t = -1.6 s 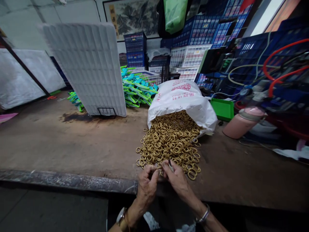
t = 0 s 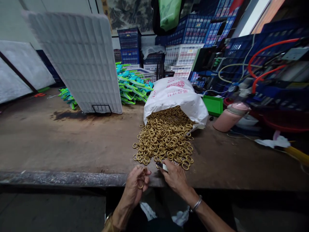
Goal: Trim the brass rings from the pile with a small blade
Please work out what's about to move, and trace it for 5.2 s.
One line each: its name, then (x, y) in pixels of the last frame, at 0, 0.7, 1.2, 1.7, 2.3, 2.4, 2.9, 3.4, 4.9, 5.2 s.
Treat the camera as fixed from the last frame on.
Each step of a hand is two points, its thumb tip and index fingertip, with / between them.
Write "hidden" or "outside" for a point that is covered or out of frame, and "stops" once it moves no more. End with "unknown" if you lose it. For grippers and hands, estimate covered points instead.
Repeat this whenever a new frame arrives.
small blade with white-wrapped handle: (162, 166) (164, 166) (164, 165) (166, 165) (158, 174) (157, 173) (156, 158) (161, 158) (165, 164) (159, 172)
brass ring: (159, 166) (157, 167) (156, 169) (156, 169) (153, 171) (152, 171) hidden hidden hidden hidden
brass ring: hidden hidden hidden hidden hidden hidden hidden (156, 159) (156, 168) (153, 169)
left hand: (143, 166)/(144, 168) (157, 167)/(156, 168) (157, 168)/(155, 173) (153, 169)/(154, 175) (155, 170)/(153, 177) (154, 169)/(153, 177) (148, 169)/(150, 174) (149, 165)/(149, 170) (154, 168)/(155, 175) (154, 167)/(153, 174)
right hand: (164, 167)/(162, 167) (157, 166)/(159, 171) (157, 165)/(159, 170) (160, 164)/(161, 170) (165, 180)/(157, 174) (166, 178)/(158, 171) (161, 161)/(158, 156) (162, 159)/(162, 159) (159, 162)/(161, 170) (164, 178)/(158, 177)

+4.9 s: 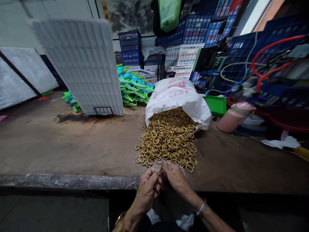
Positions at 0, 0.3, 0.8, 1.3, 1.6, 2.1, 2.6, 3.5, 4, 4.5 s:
small blade with white-wrapped handle: (168, 166) (162, 174) (162, 165) (160, 161) (168, 164) (168, 167) (168, 168) (167, 164) (169, 166) (164, 170)
brass ring: (159, 170) (156, 171) (155, 179) hidden hidden hidden hidden hidden hidden hidden
brass ring: hidden hidden hidden hidden hidden hidden hidden hidden (162, 166) (155, 172)
bunch of brass rings: hidden hidden (151, 194) (148, 189) hidden hidden hidden (150, 189) (151, 186) hidden
left hand: (157, 170)/(158, 177) (158, 170)/(156, 176) (154, 176)/(157, 184) (150, 172)/(151, 178) (156, 171)/(156, 170) (159, 171)/(159, 178) (155, 171)/(156, 178) (153, 172)/(156, 178) (156, 172)/(154, 174) (155, 170)/(156, 176)
right hand: (162, 164)/(164, 173) (168, 180)/(161, 179) (167, 167)/(165, 165) (165, 163)/(161, 162) (161, 166)/(162, 167) (159, 168)/(161, 172) (162, 167)/(163, 174) (171, 166)/(169, 162) (164, 164)/(165, 167) (156, 168)/(159, 173)

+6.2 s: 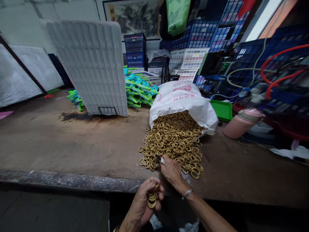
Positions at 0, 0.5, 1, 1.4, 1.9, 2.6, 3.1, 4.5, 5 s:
small blade with white-wrapped handle: (162, 160) (177, 163) (177, 157) (174, 160) (174, 160) (170, 164) (170, 162) (168, 163) (166, 166)
bunch of brass rings: (152, 198) (156, 186) (156, 180) (154, 179) (155, 176) (157, 180) (157, 181) (152, 180) (153, 182)
left hand: (156, 181)/(159, 182) (158, 171)/(160, 175) (158, 168)/(159, 169) (158, 168)/(156, 168) (157, 163)/(159, 163) (161, 164)/(161, 168) (162, 168)/(163, 172) (157, 165)/(158, 169) (157, 166)/(157, 170)
right hand: (164, 161)/(162, 162) (171, 161)/(169, 162) (168, 159)/(168, 162) (166, 162)/(167, 166) (165, 161)/(167, 166) (161, 163)/(165, 168) (163, 163)/(166, 170) (159, 163)/(159, 170) (161, 164)/(162, 169)

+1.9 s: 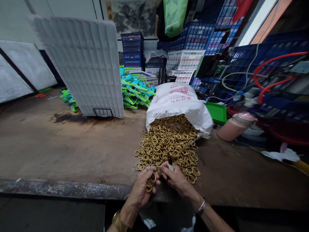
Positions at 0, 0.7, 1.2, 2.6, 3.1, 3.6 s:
small blade with white-wrapped handle: (170, 165) (166, 169) (166, 167) (164, 168) (162, 171) (163, 171)
bunch of brass rings: (151, 183) (153, 187) (152, 188) (148, 187) (149, 189) hidden
left hand: (153, 169)/(155, 169) (157, 171)/(157, 173) (158, 174)/(159, 178) (153, 171)/(154, 175) (153, 172)/(153, 176) (156, 175)/(156, 180)
right hand: (161, 166)/(163, 171) (157, 169)/(161, 173) (159, 168)/(162, 175) (155, 169)/(155, 176) (157, 170)/(158, 175) (156, 168)/(159, 176)

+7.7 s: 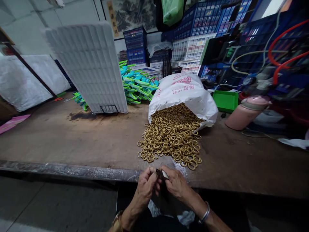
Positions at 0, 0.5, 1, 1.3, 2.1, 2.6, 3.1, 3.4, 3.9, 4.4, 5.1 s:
small blade with white-wrapped handle: (163, 174) (160, 163) (155, 158) (161, 158) (168, 161) (164, 160) (166, 166) (161, 169) (158, 158) (154, 155) (163, 162)
brass ring: (157, 173) (157, 175) (144, 184) (146, 181) hidden hidden hidden hidden hidden (142, 179) hidden
brass ring: hidden hidden hidden hidden (156, 166) (156, 167) (157, 166) (155, 167) (153, 170) (143, 175) hidden
left hand: (158, 171)/(157, 177) (154, 175)/(157, 181) (144, 171)/(146, 177) (149, 167)/(150, 169) (156, 166)/(157, 170) (154, 166)/(156, 174) (153, 166)/(153, 172) (153, 165)/(153, 172) (150, 169)/(154, 175) (143, 164)/(145, 168) (154, 164)/(154, 170)
right hand: (169, 181)/(163, 180) (165, 167)/(161, 166) (161, 161)/(158, 158) (163, 161)/(161, 162) (159, 162)/(162, 169) (157, 163)/(159, 169) (160, 165)/(163, 171) (164, 176)/(160, 176) (160, 162)/(157, 160) (160, 158)/(157, 157) (157, 161)/(158, 167)

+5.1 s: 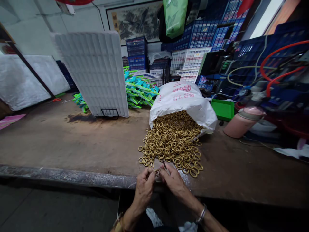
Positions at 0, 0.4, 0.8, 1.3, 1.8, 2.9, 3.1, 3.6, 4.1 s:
small blade with white-wrapped handle: (166, 169) (164, 170) (166, 172) (159, 177) (161, 165) (158, 157) (149, 158) (157, 155) (164, 163)
brass ring: (157, 173) (157, 172) (158, 173) (153, 173) (154, 174) (144, 178) (143, 181) hidden hidden
brass ring: hidden hidden hidden hidden hidden hidden hidden (152, 175) (154, 168)
left hand: (158, 171)/(157, 177) (157, 172)/(157, 182) (155, 172)/(154, 180) (154, 172)/(153, 179) (150, 172)/(155, 180) (147, 164)/(147, 168) (147, 166)/(146, 170) (147, 165)/(147, 167) (152, 164)/(153, 164)
right hand: (159, 168)/(161, 174) (158, 170)/(159, 176) (160, 169)/(160, 176) (164, 184)/(158, 182) (164, 169)/(159, 167) (160, 159)/(156, 156) (155, 161)/(151, 158) (157, 158)/(155, 158) (157, 167)/(159, 172)

